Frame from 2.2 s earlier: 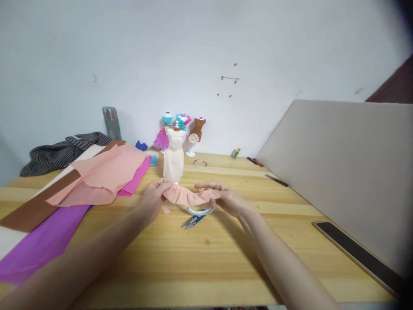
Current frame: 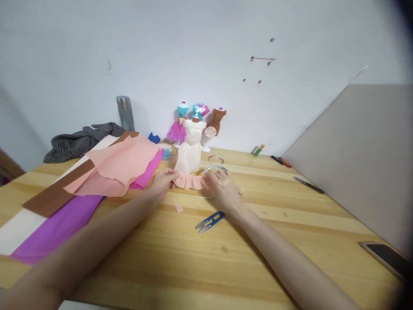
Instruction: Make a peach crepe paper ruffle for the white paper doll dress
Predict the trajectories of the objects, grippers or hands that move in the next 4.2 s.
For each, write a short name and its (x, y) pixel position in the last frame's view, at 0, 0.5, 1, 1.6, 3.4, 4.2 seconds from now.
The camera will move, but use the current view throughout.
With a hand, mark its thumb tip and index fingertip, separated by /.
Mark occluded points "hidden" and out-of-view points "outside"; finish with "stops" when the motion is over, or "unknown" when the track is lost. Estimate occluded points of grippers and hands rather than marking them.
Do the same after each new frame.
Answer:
left hand: (181, 175)/(176, 175) (180, 175)/(173, 173) (181, 174)/(177, 171) (184, 179)/(183, 177) (183, 179)/(181, 177) (182, 169)/(184, 170)

